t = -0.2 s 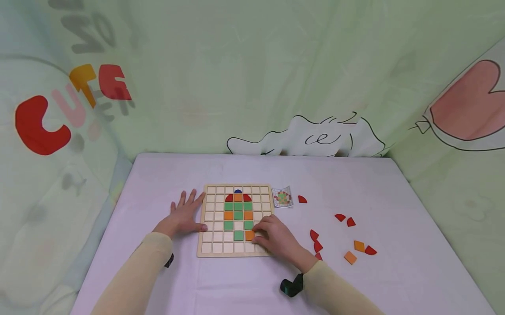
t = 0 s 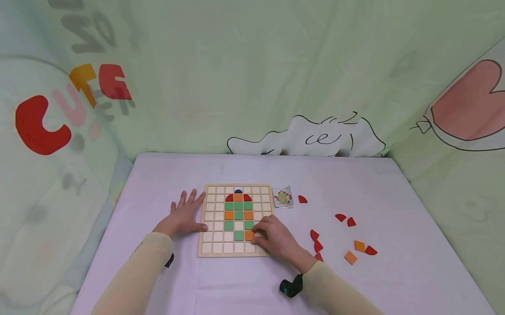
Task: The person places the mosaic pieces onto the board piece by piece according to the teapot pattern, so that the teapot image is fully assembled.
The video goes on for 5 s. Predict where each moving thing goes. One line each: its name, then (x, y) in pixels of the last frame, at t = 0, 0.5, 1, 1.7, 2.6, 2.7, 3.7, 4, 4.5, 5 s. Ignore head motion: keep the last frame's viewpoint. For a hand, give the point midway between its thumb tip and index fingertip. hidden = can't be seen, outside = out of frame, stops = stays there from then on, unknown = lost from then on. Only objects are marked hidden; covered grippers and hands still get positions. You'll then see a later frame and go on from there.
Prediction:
pale orange square tile: (350, 257) (350, 257) (350, 257) (350, 257) (351, 258) (351, 258) (327, 247) (298, 240) (265, 236) (239, 235)
right hand: (263, 235) (263, 236) (265, 236) (315, 240) (362, 260) (363, 261) (340, 249) (311, 242) (278, 237) (254, 237)

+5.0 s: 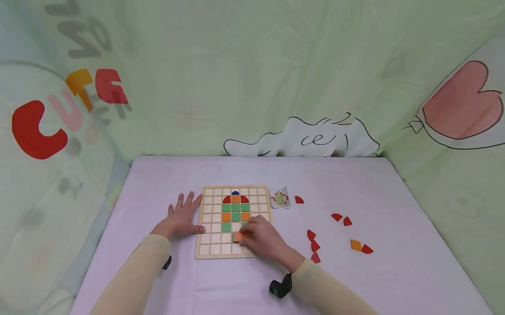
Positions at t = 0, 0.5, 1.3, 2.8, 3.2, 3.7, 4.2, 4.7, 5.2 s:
pale orange square tile: (237, 236) (227, 238) stops
orange square tile: (356, 245) (356, 245) (356, 245) (356, 245) (356, 244) (356, 244) (356, 245) (355, 244) (328, 232)
right hand: (251, 237) (241, 239) (240, 238) (303, 231) (350, 234) (365, 243) (369, 247) (369, 247) (342, 234)

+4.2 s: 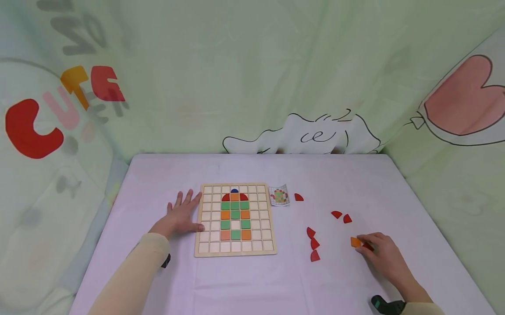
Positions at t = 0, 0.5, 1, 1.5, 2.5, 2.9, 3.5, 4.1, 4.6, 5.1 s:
orange square tile: (356, 242) (355, 242) (327, 230) (285, 224) (241, 224) (237, 224) stops
right hand: (369, 244) (368, 244) (342, 232) (298, 224) (253, 225) (250, 225) (248, 226) (248, 225) (273, 220) (303, 204)

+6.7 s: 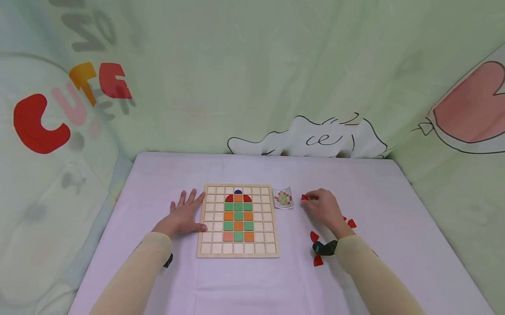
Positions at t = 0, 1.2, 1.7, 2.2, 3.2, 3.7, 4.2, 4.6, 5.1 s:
red quarter-circle tile: (305, 198) (261, 205) (258, 206) stops
right hand: (315, 199) (271, 207) (268, 208) (268, 208) (271, 206) (292, 199) (337, 201) (353, 210) (353, 222)

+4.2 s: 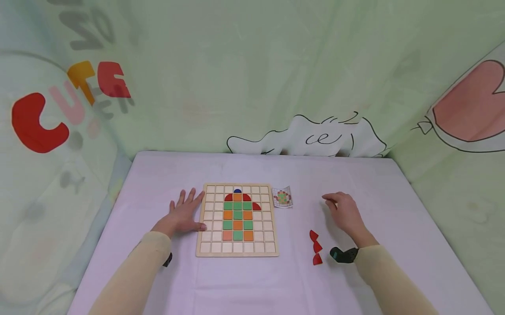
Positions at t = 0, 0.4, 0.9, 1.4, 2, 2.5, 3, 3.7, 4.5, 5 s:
red quarter-circle tile: (340, 218) (340, 218) (340, 218) (337, 216) (330, 213) (298, 207) (274, 210) (266, 214) stops
right hand: (336, 200) (352, 209) (352, 221) (348, 220) (340, 216) (309, 208) (284, 212) (278, 217) stops

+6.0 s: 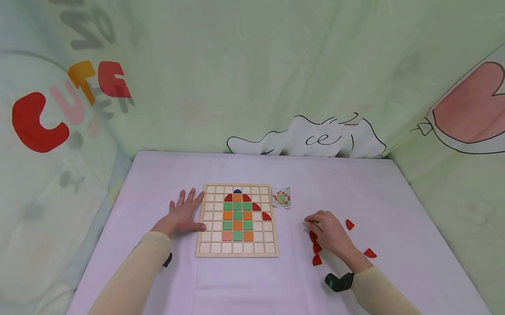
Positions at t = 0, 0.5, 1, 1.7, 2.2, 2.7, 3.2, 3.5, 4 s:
red quarter-circle tile: (312, 236) (312, 236) (312, 236) (309, 232) (308, 226) (306, 226) (300, 227) (297, 227) (295, 228)
right hand: (317, 224) (329, 234) (325, 236) (322, 235) (321, 225) (319, 225) (313, 227) (308, 228) (304, 228)

